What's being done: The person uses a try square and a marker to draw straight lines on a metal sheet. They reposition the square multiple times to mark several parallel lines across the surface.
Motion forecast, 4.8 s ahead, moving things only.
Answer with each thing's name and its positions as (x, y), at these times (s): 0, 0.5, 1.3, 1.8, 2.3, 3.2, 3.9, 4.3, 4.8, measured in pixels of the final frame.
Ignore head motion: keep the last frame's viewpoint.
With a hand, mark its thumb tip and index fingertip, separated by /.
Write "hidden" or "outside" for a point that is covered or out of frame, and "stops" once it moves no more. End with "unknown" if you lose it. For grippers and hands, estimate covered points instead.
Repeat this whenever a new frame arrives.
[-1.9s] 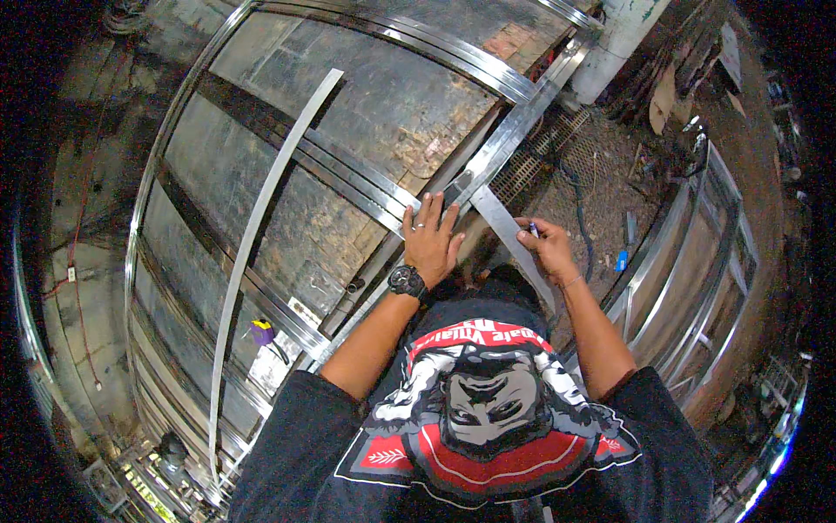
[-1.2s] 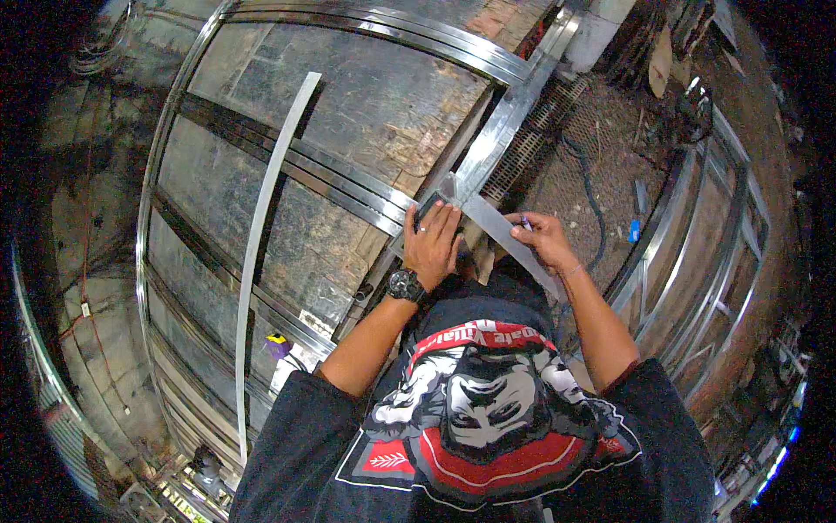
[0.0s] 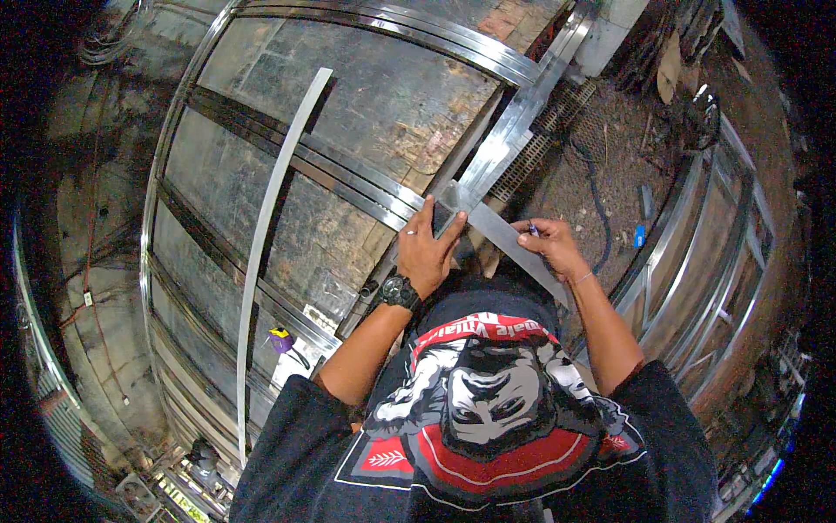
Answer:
purple and white marker: (533, 230) (534, 236) (532, 235) (529, 229) (528, 233) (501, 221) stops
left hand: (450, 243)/(467, 214) (448, 244)/(469, 214) (445, 254)/(468, 219) (447, 253)/(468, 219) (446, 261)/(471, 226) stops
right hand: (517, 240)/(512, 230) (520, 243)/(515, 232) (519, 241)/(513, 233) (513, 236)/(511, 229) (514, 241)/(508, 239) (499, 223)/(494, 219) stops

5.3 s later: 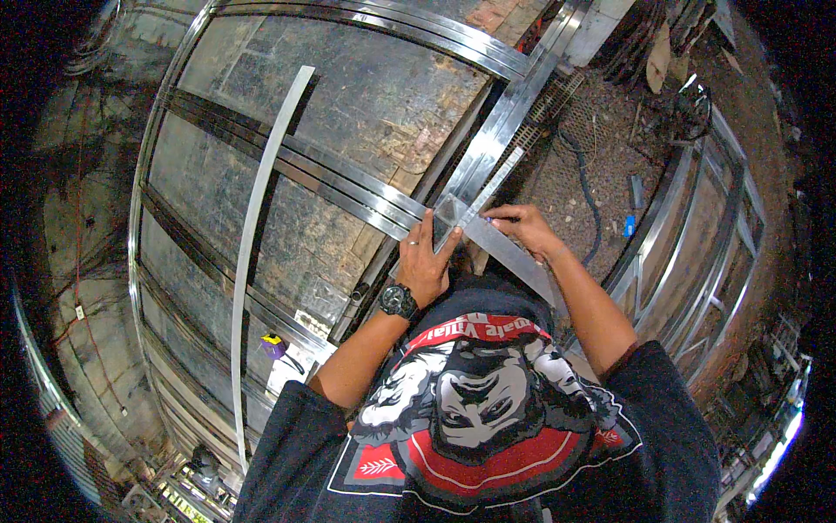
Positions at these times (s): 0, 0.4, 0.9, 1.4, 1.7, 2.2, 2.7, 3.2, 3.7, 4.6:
steel try square: (489, 238) (490, 235) (485, 240) (473, 259) (472, 260) (480, 249) stops
purple and white marker: (494, 218) (527, 240) (524, 245) (509, 263) (510, 263) (516, 253) (517, 253) (516, 252) (517, 254) (496, 229)
left hand: (440, 261)/(461, 226) (442, 257)/(456, 223) (454, 253)/(434, 220) (450, 266)/(437, 234) (429, 280)/(437, 257) (431, 267)/(449, 239) (438, 260)/(455, 234) stops
right hand: (492, 223)/(485, 218) (510, 248)/(508, 238) (507, 253)/(503, 243) (492, 270)/(490, 257) (492, 270)/(490, 258) (498, 261)/(496, 249) (500, 261)/(495, 250) (500, 261)/(495, 250) (499, 261)/(496, 250) (495, 235)/(488, 222)

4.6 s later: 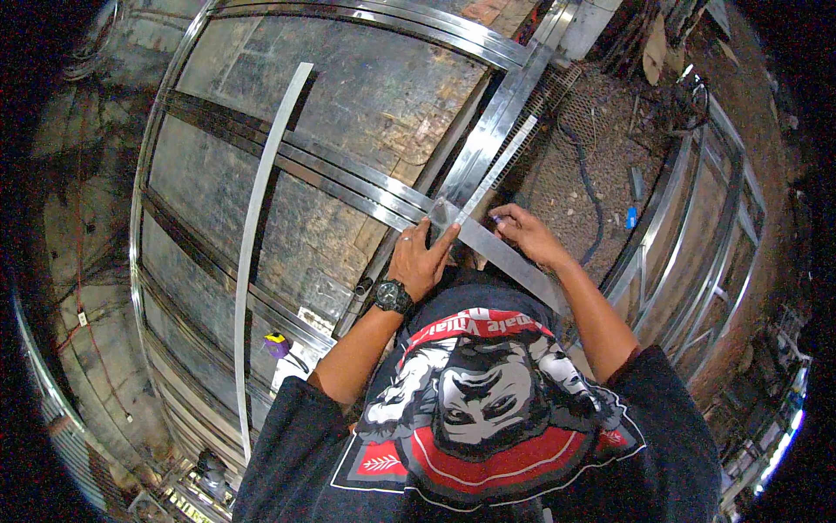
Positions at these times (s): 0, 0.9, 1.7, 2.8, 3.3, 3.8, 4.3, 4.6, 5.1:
steel try square: (486, 243) (485, 242) (485, 246) (479, 242) (468, 259) (467, 268) stops
purple and white marker: (499, 220) (483, 217) (489, 224) (516, 243) (505, 266) (504, 275) (502, 275) (503, 275) (501, 253)
left hand: (442, 252)/(459, 224) (442, 254)/(460, 224) (444, 255)/(459, 228) (419, 287)/(408, 261) (429, 271)/(434, 246) (433, 269)/(434, 243) (429, 271)/(441, 246) stops
right hand: (498, 226)/(491, 214) (480, 221)/(475, 216) (486, 227)/(480, 223) (505, 253)/(501, 239) (491, 273)/(489, 259) (490, 282)/(488, 268) (491, 281)/(487, 267) (491, 283)/(488, 268) (492, 259)/(488, 242)

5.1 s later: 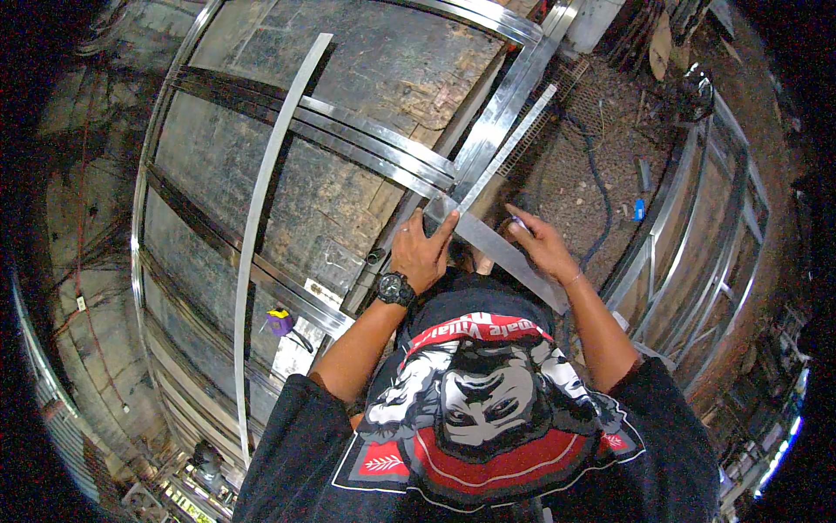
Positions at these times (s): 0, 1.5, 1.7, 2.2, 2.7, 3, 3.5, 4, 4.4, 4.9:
purple and white marker: (519, 222) (485, 213) (483, 214) (484, 213) (488, 217) (490, 219) (491, 218) (486, 211) (522, 224) (528, 240)
left hand: (445, 239)/(459, 211) (445, 246)/(461, 215) (445, 246)/(460, 215) (446, 246)/(460, 215) (445, 247)/(460, 214) (445, 245)/(460, 214) (448, 244)/(461, 214) (448, 243)/(461, 214) (452, 239)/(446, 207) (444, 261)/(427, 223)
right hand: (511, 228)/(505, 212) (479, 216)/(476, 216) (478, 216)/(475, 217) (478, 218)/(476, 217) (484, 219)/(480, 220) (486, 221)/(482, 220) (486, 221)/(483, 220) (480, 215)/(477, 216) (507, 229)/(507, 223) (511, 245)/(508, 236)

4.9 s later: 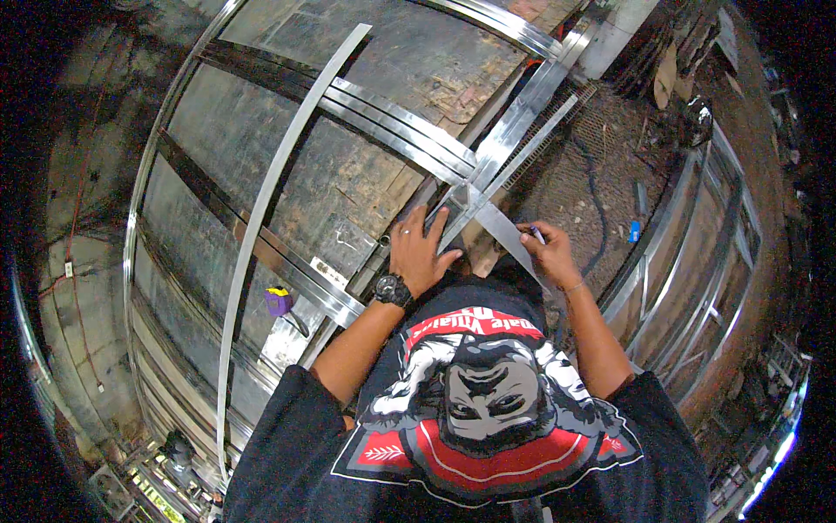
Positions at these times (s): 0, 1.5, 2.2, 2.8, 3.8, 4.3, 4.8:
steel try square: (498, 225) (477, 253) (474, 261) stops
purple and white marker: (537, 235) (512, 257) (507, 261) (508, 263) (510, 257) (481, 242) (473, 236)
left hand: (456, 249)/(443, 210) (435, 257)/(455, 233) stops
right hand: (520, 239)/(518, 231) (498, 265)/(494, 256) (494, 269)/(490, 260) (495, 271)/(490, 261) (496, 261)/(493, 250) (479, 245)/(475, 243) (472, 240)/(466, 239)

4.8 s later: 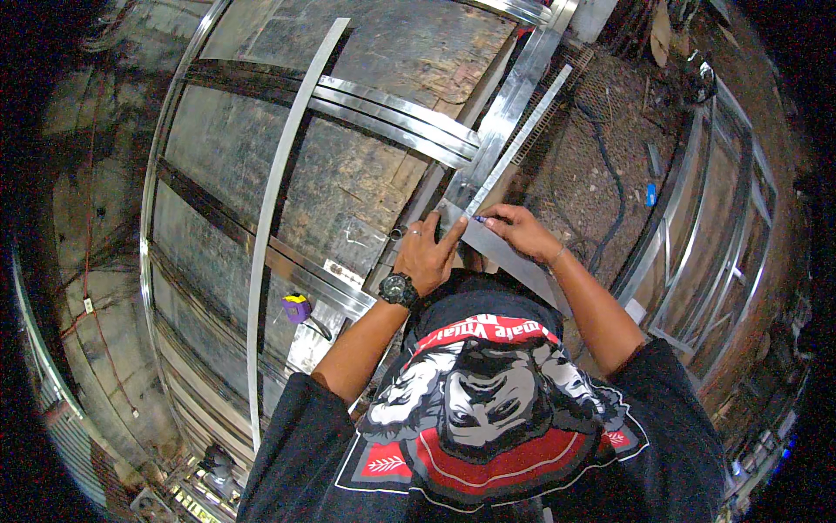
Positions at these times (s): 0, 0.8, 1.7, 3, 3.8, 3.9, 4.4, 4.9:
steel try square: (489, 243) (489, 243) (486, 236) (472, 262) stops
purple and white marker: (487, 218) (496, 224) (529, 245) (510, 271) stops
left hand: (450, 248)/(467, 219) (451, 251)/(466, 218) (434, 276)/(414, 242) (434, 273)/(446, 248) stops
right hand: (486, 223)/(481, 222) (496, 225)/(489, 222) (517, 257)/(511, 238) (500, 283)/(495, 263) (499, 289)/(492, 269) stops

